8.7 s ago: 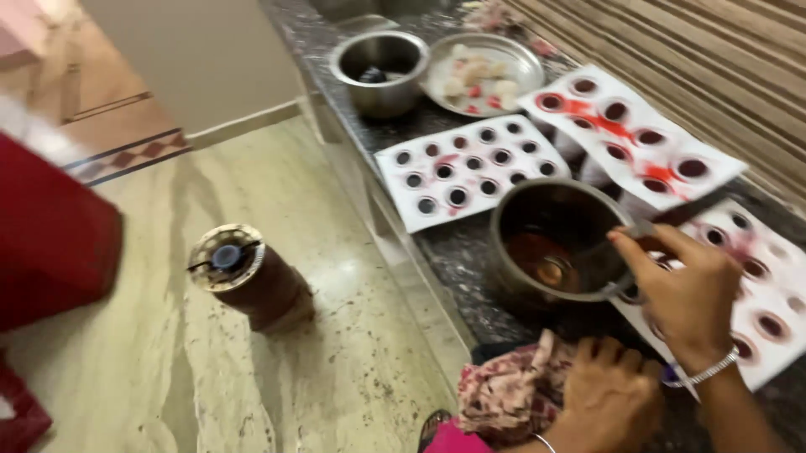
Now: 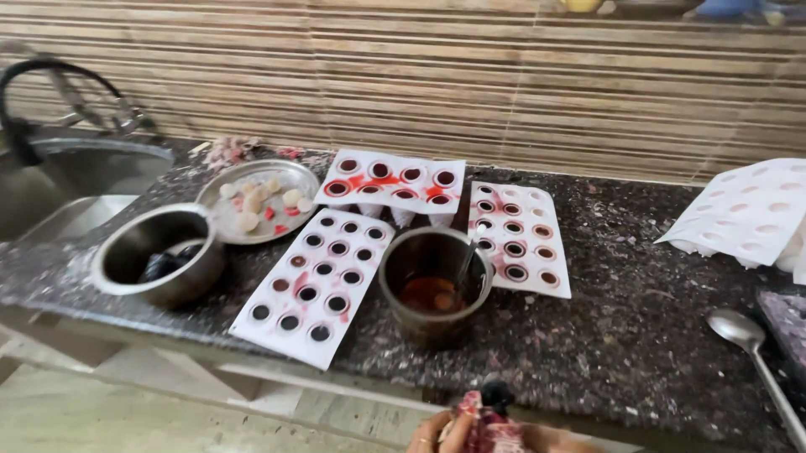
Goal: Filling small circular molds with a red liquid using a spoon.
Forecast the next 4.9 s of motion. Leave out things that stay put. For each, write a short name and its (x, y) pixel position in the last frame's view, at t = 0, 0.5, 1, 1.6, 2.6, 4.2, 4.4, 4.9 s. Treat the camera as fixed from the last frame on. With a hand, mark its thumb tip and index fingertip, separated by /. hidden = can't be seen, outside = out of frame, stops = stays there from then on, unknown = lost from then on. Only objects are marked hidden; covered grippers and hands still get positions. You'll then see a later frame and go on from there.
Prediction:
small long-handled steel spoon: (463, 268) (463, 268) (490, 265) (500, 252) (653, 186) (620, 181) (620, 183) (614, 193)
pink patterned cloth: (485, 425) (547, 395) (550, 392) (540, 394) stops
left hand: (461, 433)/(461, 413) (566, 373)/(569, 344) (616, 376)/(590, 324) (615, 376)/(585, 325) (606, 343)/(600, 331) (582, 363)/(579, 351) (586, 358)/(581, 346) (598, 346)/(591, 332)
right hand: outside/(533, 430) (594, 233)/(578, 207) (534, 220)/(531, 211) (536, 198)/(532, 192) (754, 106)/(744, 110) (673, 132)/(673, 128) (671, 140)/(672, 135) (663, 166)/(664, 160)

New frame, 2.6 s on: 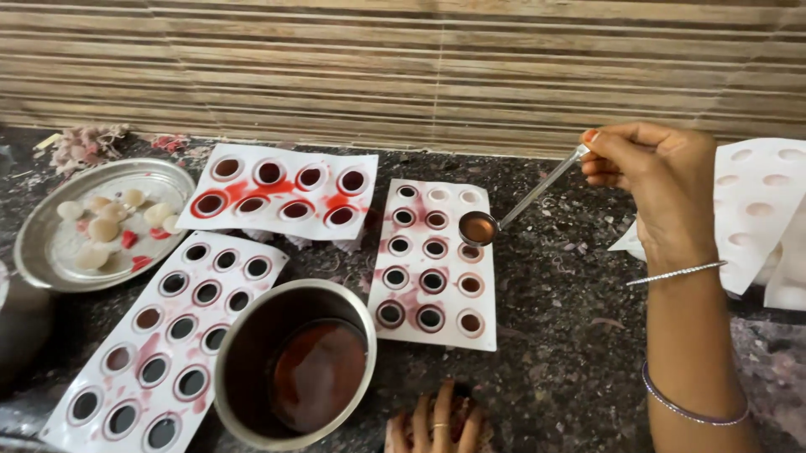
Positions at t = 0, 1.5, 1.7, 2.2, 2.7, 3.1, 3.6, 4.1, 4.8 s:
small long-handled steel spoon: (523, 204) (497, 191) (496, 193) (491, 206) (493, 214) (493, 203) (359, 302) (357, 331) (375, 324)
left hand: (475, 415)/(468, 401) (469, 412)/(465, 397) (471, 408)/(466, 392) (476, 403)/(468, 386) (473, 397)/(467, 389) (496, 417)/(466, 394) (486, 439)/(469, 395) (478, 451)/(467, 387) (472, 445)/(461, 395)
right hand: (595, 132)/(587, 136) (521, 155)/(521, 149) (519, 166)/(519, 160) (511, 202)/(512, 194) (517, 234)/(517, 227) (557, 208)/(557, 204) (376, 313)/(370, 304) (326, 362)/(323, 347) (361, 313)/(357, 308)

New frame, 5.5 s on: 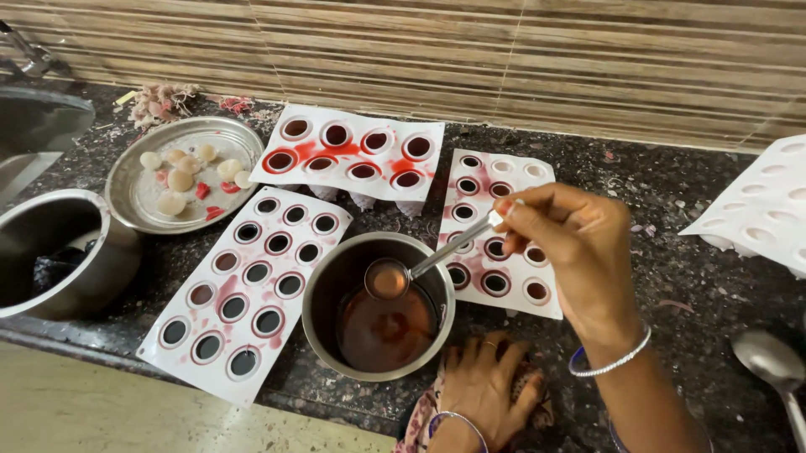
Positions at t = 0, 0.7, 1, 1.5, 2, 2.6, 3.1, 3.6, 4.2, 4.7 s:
small long-handled steel spoon: (435, 257) (639, 185) (665, 173) (626, 161) (614, 152) (605, 151) (598, 156) (594, 160) (588, 172) (590, 175)
left hand: (537, 384)/(522, 342) (545, 348)/(533, 348) (522, 316)/(522, 320) (514, 304)/(515, 315) (514, 306)/(514, 314) (516, 302)/(516, 311) (519, 301)/(521, 313) (523, 302)/(527, 319) (525, 302)/(525, 317) (526, 304)/(517, 309)
right hand: (511, 209)/(502, 204) (761, 134)/(752, 136) (761, 134)/(754, 135) (690, 133)/(686, 132) (657, 132)/(655, 130) (645, 144)/(646, 140) (638, 158)/(640, 151) (629, 180)/(632, 169) (618, 204)/(621, 195) (663, 174)/(662, 171)

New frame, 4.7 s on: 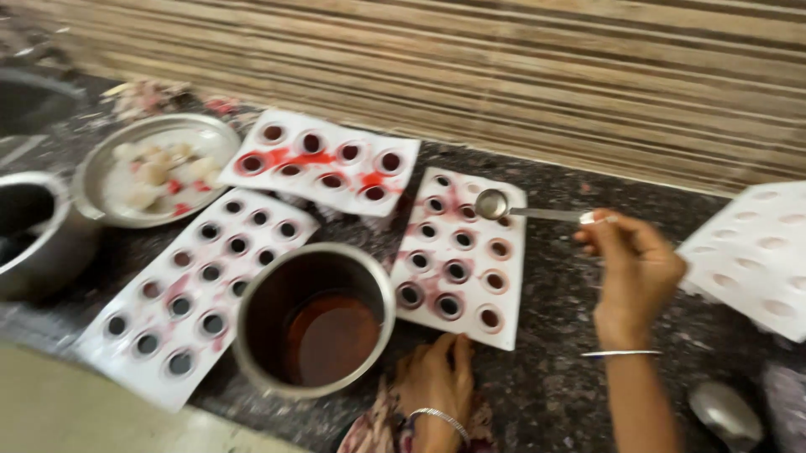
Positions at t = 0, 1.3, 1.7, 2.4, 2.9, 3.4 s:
small long-handled steel spoon: (531, 211) (343, 317) (378, 280) (547, 163) stops
left hand: (461, 337)/(455, 340) (468, 349)/(456, 348) (463, 340)/(458, 342) (462, 342)/(457, 342) (460, 356)/(455, 340) (461, 340)/(461, 354)
right hand: (601, 218)/(600, 214) (380, 291)/(376, 284) (453, 233)/(445, 229) (624, 142)/(623, 141) (600, 149)/(600, 147) (588, 159)/(589, 156)

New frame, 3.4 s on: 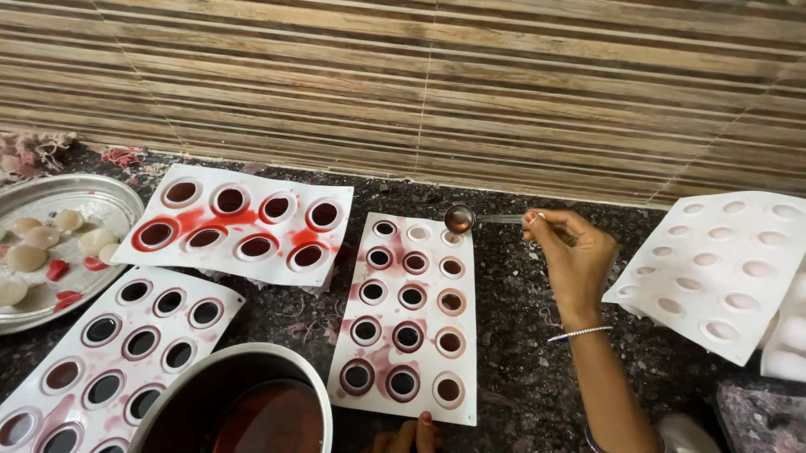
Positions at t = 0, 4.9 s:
small long-handled steel spoon: (486, 219) (327, 375)
right hand: (533, 216)/(534, 212) (412, 301)/(403, 291)

